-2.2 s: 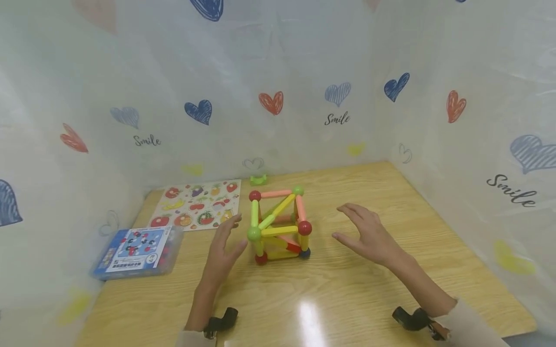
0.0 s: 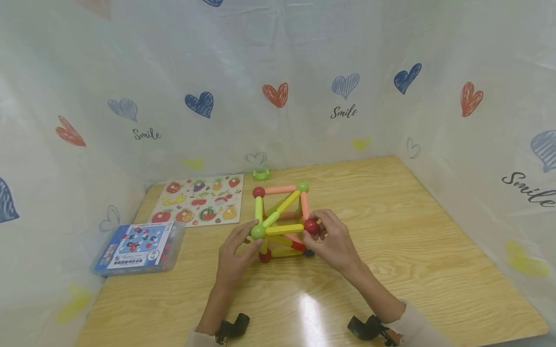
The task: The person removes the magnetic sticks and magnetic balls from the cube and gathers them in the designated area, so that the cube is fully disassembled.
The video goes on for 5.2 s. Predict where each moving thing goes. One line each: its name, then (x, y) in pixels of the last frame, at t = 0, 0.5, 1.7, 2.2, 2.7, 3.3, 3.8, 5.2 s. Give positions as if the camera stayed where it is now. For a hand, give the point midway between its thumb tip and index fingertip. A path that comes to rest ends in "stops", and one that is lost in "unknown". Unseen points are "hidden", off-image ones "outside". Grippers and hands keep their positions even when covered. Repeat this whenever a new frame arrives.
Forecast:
red magnetic ball: (311, 226) (311, 225) (311, 228) (324, 222) (330, 194) (321, 176) (311, 169) (285, 173)
right hand: (304, 231) (304, 230) (301, 232) (305, 222) (325, 196) (319, 177) (307, 170) (283, 173)

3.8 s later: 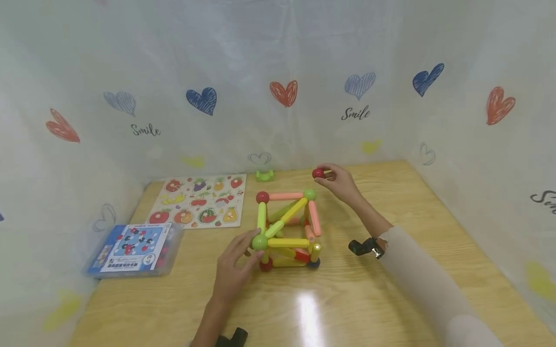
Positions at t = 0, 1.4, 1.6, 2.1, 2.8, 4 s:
red magnetic ball: (318, 173) (290, 175) (287, 175) (283, 173) stops
right hand: (314, 174) (288, 175) (285, 176) (281, 173) (284, 174) (310, 210)

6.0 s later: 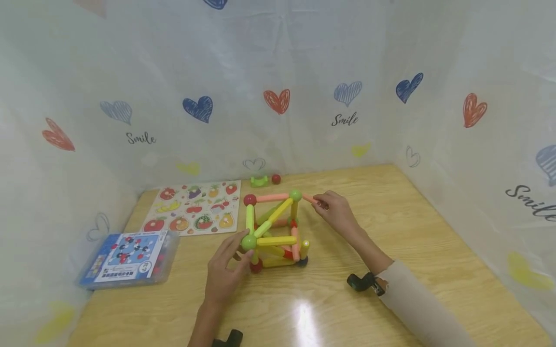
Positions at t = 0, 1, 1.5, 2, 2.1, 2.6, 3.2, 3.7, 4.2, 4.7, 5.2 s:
long pink magnetic stick: (311, 200) hidden hidden hidden hidden (300, 204) stops
long pink magnetic stick: (295, 244) (295, 244) (295, 244) (295, 244) (295, 244) (295, 244) (298, 230) (311, 207) (307, 199) (304, 198) (302, 200)
right hand: (311, 205) (298, 207) (298, 211) (304, 214) (303, 219) (297, 236) (298, 224) (309, 201) (306, 192) (303, 193) (301, 195)

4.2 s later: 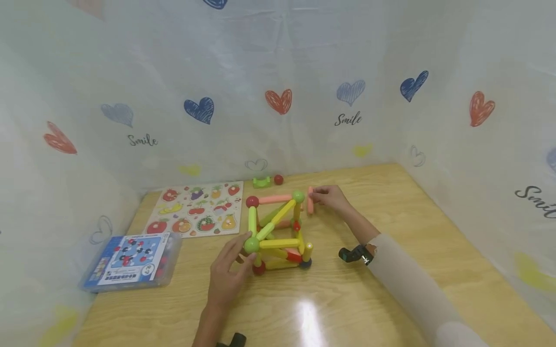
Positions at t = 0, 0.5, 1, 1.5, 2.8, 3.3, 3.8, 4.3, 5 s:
long yellow magnetic stick: (308, 253) (308, 253) (308, 253) (308, 253) (319, 254) (334, 234) (326, 210) (317, 201) (309, 198)
right hand: (309, 193) (306, 194) (304, 195) (310, 204) (322, 257) (334, 238) (327, 215) (321, 206) (308, 205)

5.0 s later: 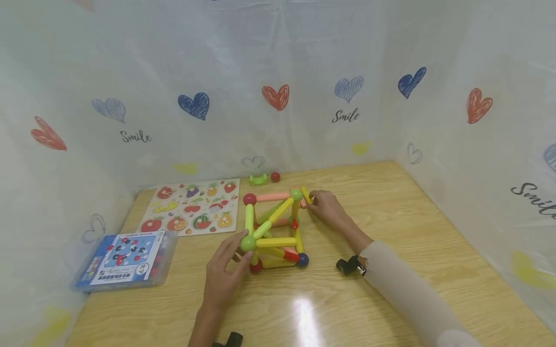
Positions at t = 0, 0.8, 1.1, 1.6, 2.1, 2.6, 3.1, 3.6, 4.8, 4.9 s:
long yellow magnetic stick: (276, 242) (276, 242) (276, 242) (276, 242) (277, 258) (294, 240) (315, 225) (326, 214) (315, 197) (315, 196)
right hand: (306, 203) (307, 208) (301, 223) (293, 240) (289, 252) (305, 242) (326, 227) (330, 216) (319, 202) (318, 202)

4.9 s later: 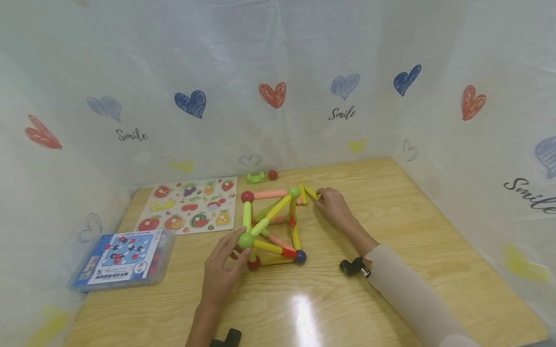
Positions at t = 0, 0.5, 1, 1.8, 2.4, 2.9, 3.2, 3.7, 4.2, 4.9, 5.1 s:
short red magnetic stick: (293, 223) (293, 223) (293, 223) (293, 223) (296, 222) (309, 222) (301, 219) (296, 225) (315, 216) (319, 207) (319, 210)
magnetic stick-and-ball cube: (272, 229) (272, 229) (272, 229) (272, 229) (272, 229) (275, 231) (271, 231) (261, 230) stops
left hand: (243, 244) (244, 244) (243, 243) (243, 243) (243, 243) (245, 243) (242, 244) (230, 244) stops
right hand: (315, 199) (310, 200) (309, 201) (296, 241) (293, 226) (311, 227) (298, 223) (293, 229) (316, 218) (319, 205) (311, 214)

